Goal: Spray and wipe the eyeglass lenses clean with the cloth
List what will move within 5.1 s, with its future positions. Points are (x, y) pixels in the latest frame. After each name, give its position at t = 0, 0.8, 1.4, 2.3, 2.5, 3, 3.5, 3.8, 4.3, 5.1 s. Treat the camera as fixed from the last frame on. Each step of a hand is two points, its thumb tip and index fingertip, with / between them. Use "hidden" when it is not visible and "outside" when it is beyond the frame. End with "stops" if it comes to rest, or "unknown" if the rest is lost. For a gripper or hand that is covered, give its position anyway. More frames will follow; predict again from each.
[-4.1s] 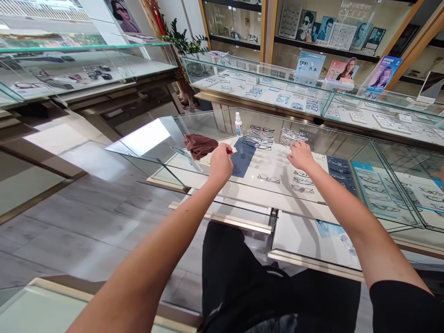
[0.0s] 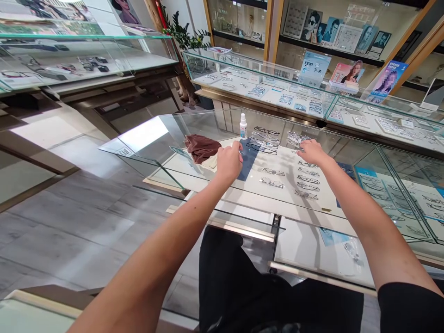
thin silver eyeglasses: (297, 141) (293, 231) (286, 178) (271, 165) (273, 163) stops
bunch of silver eyeglasses: (298, 136) (298, 136) (298, 136) (298, 136) (298, 136) (298, 136) (298, 136) (296, 138) (296, 135) (291, 217)
left hand: (234, 158)/(242, 150) (240, 156)/(241, 150) (243, 160)/(242, 158) (243, 161)/(239, 161) (243, 160)/(240, 161) (244, 158)/(241, 160) (243, 156)/(241, 157) (243, 153)/(241, 157) (244, 154)/(241, 156) (240, 155)/(241, 157)
right hand: (297, 151)/(298, 149) (299, 255)/(297, 235) (281, 188)/(285, 180) (269, 168)/(272, 169) (270, 169)/(272, 171) (287, 227)/(292, 234) (314, 167)/(314, 170) (301, 140)/(302, 139) (303, 140)/(300, 145) (301, 224)/(299, 228)

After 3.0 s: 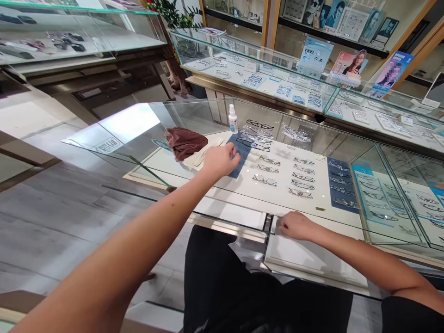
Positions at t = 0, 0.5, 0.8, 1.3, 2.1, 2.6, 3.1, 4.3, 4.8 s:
bunch of silver eyeglasses: (297, 134) (297, 134) (292, 133) (292, 130) (284, 217) (267, 172) (269, 150) stops
left hand: (235, 154)/(232, 156) (234, 152)/(233, 153) (234, 149)/(233, 152) (236, 149)/(233, 152) (231, 151)/(233, 152) (228, 154)/(227, 156) (219, 159)/(216, 160) stops
right hand: (279, 226)/(285, 233) (309, 165)/(309, 169) (298, 136)/(298, 134) (299, 136)/(296, 140) (294, 224)/(292, 227) (275, 176)/(273, 177) (269, 155)/(266, 156) stops

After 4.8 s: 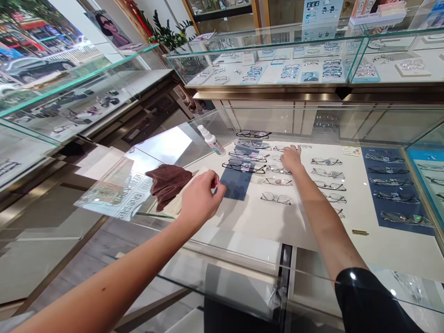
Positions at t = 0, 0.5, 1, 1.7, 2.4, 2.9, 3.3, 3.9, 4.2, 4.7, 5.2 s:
bunch of dark-framed eyeglasses: (247, 158) (247, 158) (247, 158) (247, 158) (255, 152) (255, 156) (222, 205) (226, 308) (242, 257) (239, 180) (240, 186)
left hand: (218, 184)/(215, 187) (221, 181)/(218, 183) (231, 168)/(229, 169) (216, 168)/(213, 167) (252, 154)/(254, 149) (248, 156)/(251, 155) (224, 183)/(228, 183) (220, 244)/(229, 245) (240, 236)/(246, 230) (238, 183)/(238, 180) (233, 186)/(236, 188)
right hand: (283, 154)/(282, 156) (275, 155)/(274, 155) (276, 204)/(276, 208) (366, 231)/(371, 238) (390, 197)/(398, 206) (380, 194)/(389, 204) (322, 233)/(322, 232) (283, 316)/(274, 292) (349, 202)/(349, 189) (363, 208)/(363, 193) (368, 212)/(369, 198)

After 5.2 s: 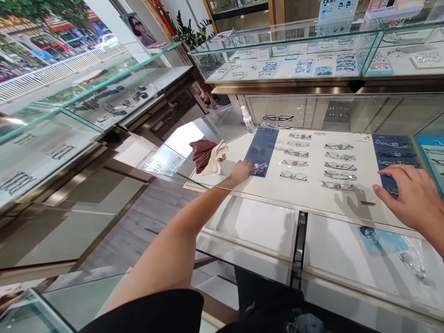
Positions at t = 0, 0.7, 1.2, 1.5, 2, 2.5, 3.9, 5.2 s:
left hand: (250, 171)/(252, 173) (254, 164)/(255, 164) (254, 164)/(257, 161) (248, 168)/(252, 166) (251, 168)/(251, 171) (250, 170)/(250, 171) (250, 225)/(251, 225) (272, 129)/(273, 124)
right hand: (374, 184)/(376, 175) (372, 183)/(374, 175) (372, 183)/(374, 175) (371, 182)/(373, 174) (371, 181)/(372, 174) (371, 182)/(373, 174) (367, 179)/(368, 171) (362, 179)/(362, 173)

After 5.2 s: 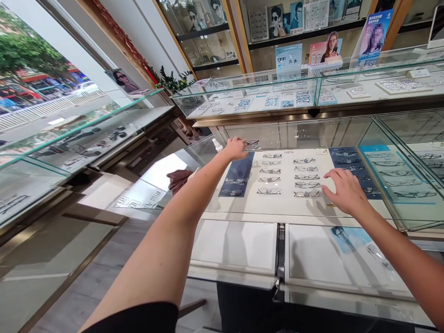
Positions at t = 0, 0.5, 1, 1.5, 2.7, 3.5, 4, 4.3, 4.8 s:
black-framed eyeglasses: (250, 144) (250, 142) (249, 143) (251, 152) (242, 179) (244, 165) stops
left hand: (247, 152)/(248, 148) (249, 153)/(248, 145) (250, 153)/(247, 146) (245, 172)/(248, 157) (241, 190)/(240, 177) (244, 173)/(244, 167) (243, 176)/(243, 170) (243, 178)/(243, 174) (240, 174)/(240, 174)
right hand: (323, 184)/(324, 179) (322, 183)/(322, 179) (322, 183)/(322, 179) (322, 182)/(322, 178) (325, 183)/(327, 178) (340, 193)/(339, 186) (338, 192)/(338, 186) stops

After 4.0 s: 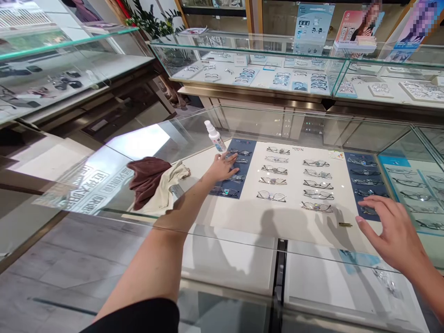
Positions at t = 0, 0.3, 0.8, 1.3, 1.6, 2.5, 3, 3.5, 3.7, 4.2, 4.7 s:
brown and cream cleaning cloths: (157, 184) (157, 184) (157, 184) (157, 184) (157, 184) (157, 184) (157, 184) (157, 184) (157, 184) (166, 160) (217, 163)
small white spray bottle: (214, 137) (214, 137) (214, 137) (214, 137) (214, 137) (214, 137) (214, 137) (214, 137) (214, 137) (214, 137) (273, 132)
white drawer with gold edge: (228, 262) (228, 262) (228, 262) (228, 262) (228, 262) (220, 253) (224, 229) (225, 238) hidden hidden hidden
white drawer with gold edge: (350, 280) (350, 280) (350, 280) (350, 280) (350, 280) (345, 260) (343, 237) (334, 240) hidden hidden hidden
left hand: (238, 168)/(239, 160) (238, 169)/(239, 164) (235, 165)/(235, 165) (252, 203)/(252, 205) (233, 247)/(233, 250) (238, 237)/(230, 229) (250, 213)/(231, 205) (254, 227)/(244, 207) (219, 202)/(218, 195) (187, 162)/(187, 156) (222, 168)/(226, 163)
right hand: (359, 215)/(358, 206) (356, 213)/(355, 204) (356, 212)/(355, 203) (350, 204)/(350, 196) (345, 196)/(344, 190) (340, 245)/(342, 198) (344, 225)/(347, 202) (347, 225)/(350, 205) (327, 212)/(328, 192) (222, 140)/(234, 119) (270, 140)/(275, 140)

